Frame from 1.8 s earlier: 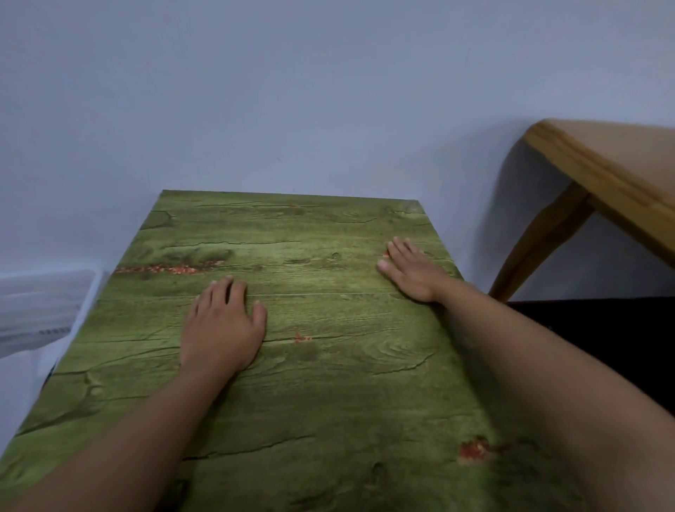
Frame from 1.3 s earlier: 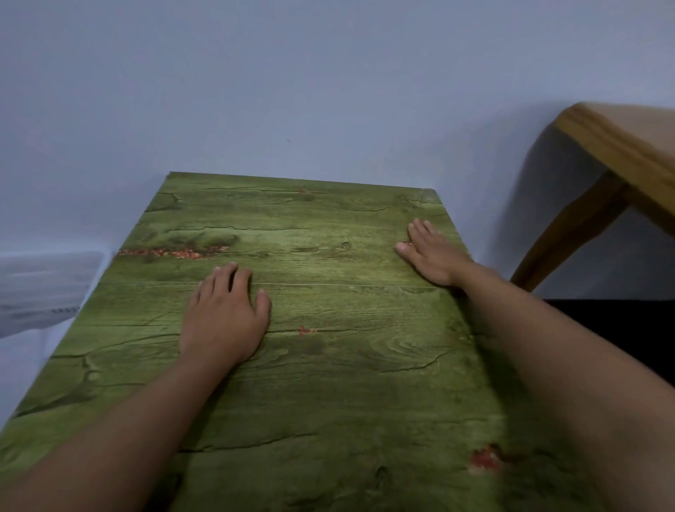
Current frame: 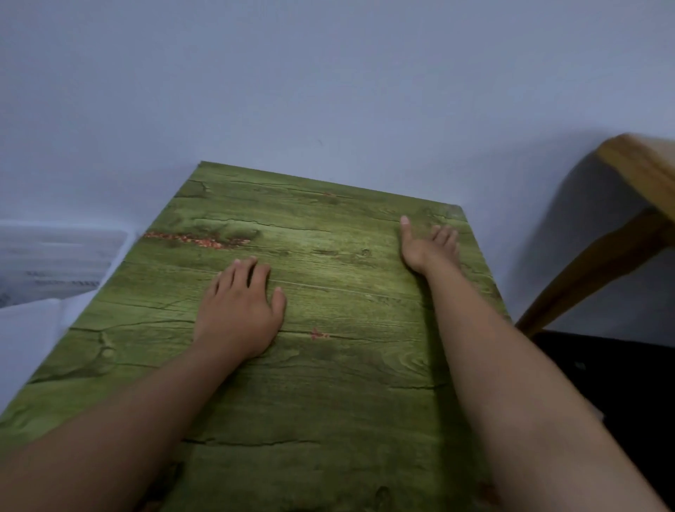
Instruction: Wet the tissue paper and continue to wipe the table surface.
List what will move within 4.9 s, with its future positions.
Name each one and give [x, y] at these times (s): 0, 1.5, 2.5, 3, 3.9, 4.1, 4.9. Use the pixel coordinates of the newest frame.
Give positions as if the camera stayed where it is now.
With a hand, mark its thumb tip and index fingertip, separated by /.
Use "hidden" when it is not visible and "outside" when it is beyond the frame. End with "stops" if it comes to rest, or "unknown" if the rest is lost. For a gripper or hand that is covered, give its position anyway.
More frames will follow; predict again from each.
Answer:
brownish tissue paper: hidden hidden hidden [346, 239] [371, 243] [317, 228] [213, 223]
left hand: [280, 285]/[266, 261] [279, 286]/[266, 264] [278, 283]/[265, 258] [328, 262]/[325, 241] [374, 235]/[365, 213] [320, 220]/[307, 199] [217, 218]/[204, 195]
right hand: [400, 222]/[437, 228] [357, 225]/[390, 220] [308, 218]/[334, 206] [393, 256]/[405, 250] [405, 261]/[420, 251] [404, 261]/[415, 255] [396, 257]/[411, 248]

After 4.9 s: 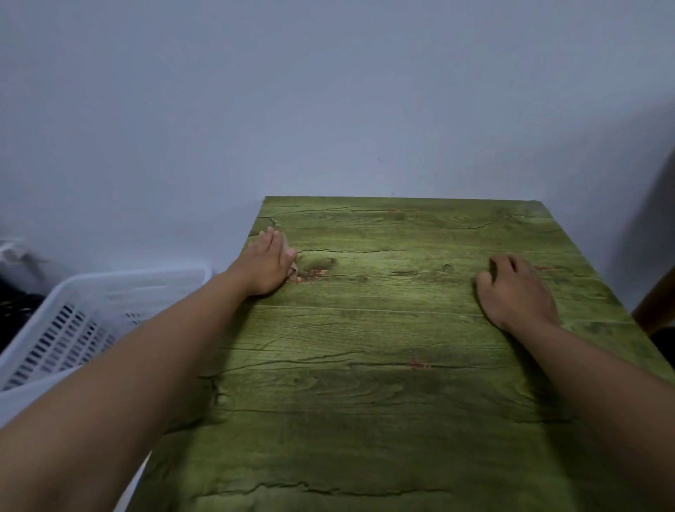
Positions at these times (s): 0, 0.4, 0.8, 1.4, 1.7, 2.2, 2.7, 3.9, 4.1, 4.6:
brownish tissue paper: [288, 257] [287, 253] [292, 258] [296, 240] [312, 253] [330, 246] [348, 239] [348, 237] [360, 251] [376, 248]
left hand: [291, 251]/[275, 231] [297, 250]/[274, 232] [295, 255]/[274, 236] [300, 241]/[284, 223] [312, 253]/[299, 234] [335, 245]/[316, 227] [355, 238]/[334, 220] [379, 251]/[357, 229] [377, 252]/[356, 227] [381, 243]/[367, 220]

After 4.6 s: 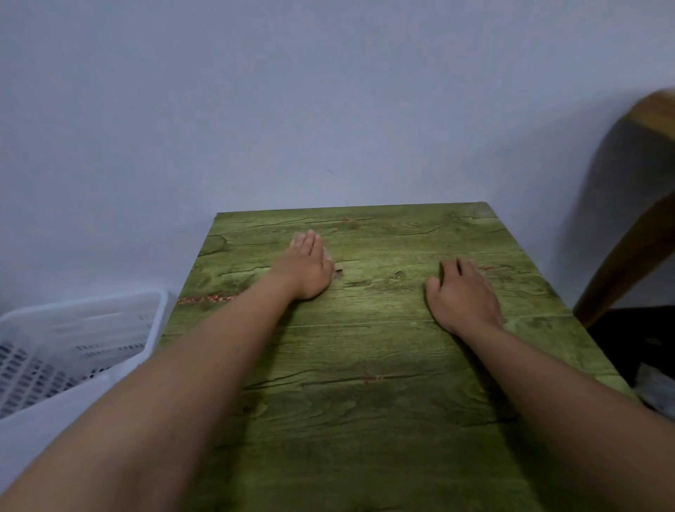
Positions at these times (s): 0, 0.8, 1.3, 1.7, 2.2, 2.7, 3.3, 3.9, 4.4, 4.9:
brownish tissue paper: [328, 261] [355, 260] [365, 257] [396, 278] [415, 266] [394, 259] [426, 238] [453, 239] [497, 238] [448, 221]
left hand: [333, 255]/[320, 232] [365, 261]/[349, 234] [372, 252]/[354, 229] [399, 267]/[388, 242] [412, 255]/[396, 231] [364, 260]/[352, 240] [368, 256]/[361, 237] stops
right hand: [433, 277]/[445, 264] [435, 276]/[446, 264] [434, 278]/[444, 265] [435, 277]/[445, 267] [440, 273]/[444, 266] [419, 275]/[423, 248] [410, 251]/[421, 229] [431, 254]/[444, 231] [476, 245]/[494, 229] [434, 230]/[442, 213]

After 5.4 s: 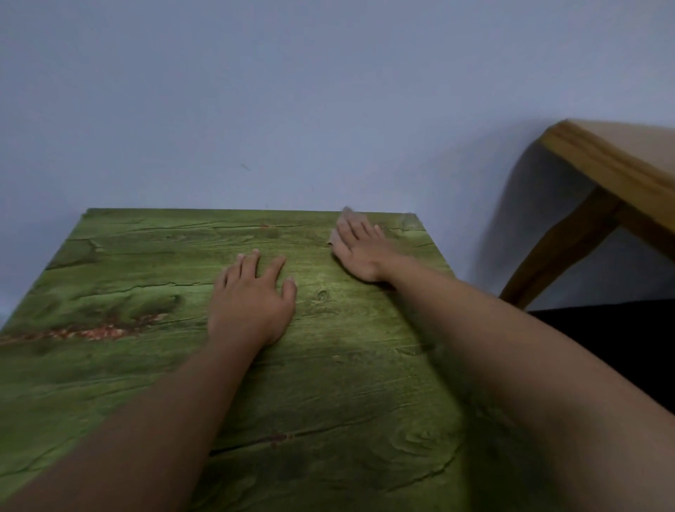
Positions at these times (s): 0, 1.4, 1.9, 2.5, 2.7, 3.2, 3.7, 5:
brownish tissue paper: [344, 224] [372, 226] [404, 230] [363, 224] [342, 223] [334, 223] [306, 223] [247, 239]
left hand: [292, 274]/[280, 248] [290, 274]/[279, 248] [290, 274]/[278, 247] [290, 275]/[280, 248] [290, 274]/[279, 248] [286, 273]/[260, 243] [272, 273]/[263, 249] [225, 267]/[222, 244]
right hand: [335, 235]/[343, 217] [358, 238]/[370, 218] [374, 235]/[401, 224] [353, 231]/[369, 213] [334, 235]/[349, 214] [328, 236]/[338, 214] [296, 237]/[308, 216] [247, 250]/[248, 223]

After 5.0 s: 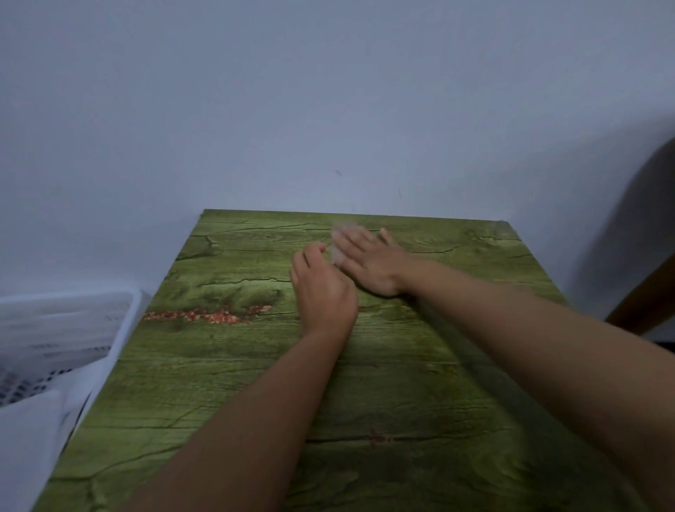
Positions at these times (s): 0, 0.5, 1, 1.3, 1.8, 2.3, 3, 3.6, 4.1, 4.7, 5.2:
brownish tissue paper: [341, 242] [326, 236] [307, 234] [294, 239] [287, 234] [286, 223] [212, 224] [213, 223] [237, 222] [251, 239] [286, 239]
left hand: [323, 268]/[321, 246] [314, 270]/[322, 261] [291, 338]/[289, 286] [282, 326]/[268, 286] [269, 315]/[267, 286] [263, 310]/[268, 283] [261, 312]/[263, 290] [261, 313]/[261, 292] [261, 311]/[261, 290] [261, 312]/[262, 287] [261, 313]/[262, 285]
right hand: [341, 252]/[340, 227] [323, 250]/[326, 226] [301, 249]/[307, 224] [288, 253]/[292, 229] [275, 245]/[281, 224] [270, 233]/[282, 214] [200, 237]/[208, 217] [200, 236]/[208, 214] [224, 233]/[232, 211] [246, 246]/[250, 224] [280, 247]/[284, 222]

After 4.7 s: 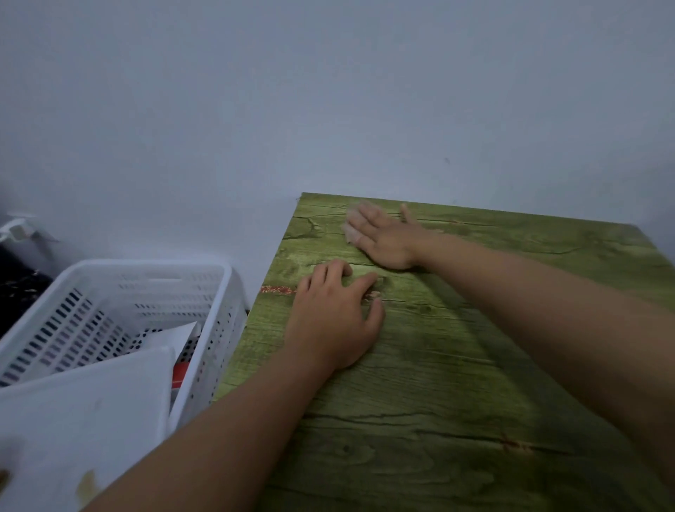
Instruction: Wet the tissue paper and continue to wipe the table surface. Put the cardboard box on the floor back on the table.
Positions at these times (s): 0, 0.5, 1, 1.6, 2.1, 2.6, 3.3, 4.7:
brownish tissue paper: [354, 224] [390, 226] [450, 222] [620, 232] [586, 249] [328, 244] [191, 496] outside
left hand: [377, 297]/[373, 272] [378, 298]/[372, 270] [382, 297]/[372, 272] [386, 297]/[374, 273] [391, 297]/[375, 272] [303, 291]/[288, 279] [124, 494]/outside outside
right hand: [352, 230]/[352, 209] [387, 234]/[386, 209] [446, 230]/[447, 208] [603, 235]/[618, 224] [575, 248]/[589, 234] [314, 258]/[323, 230] outside/[187, 453] outside

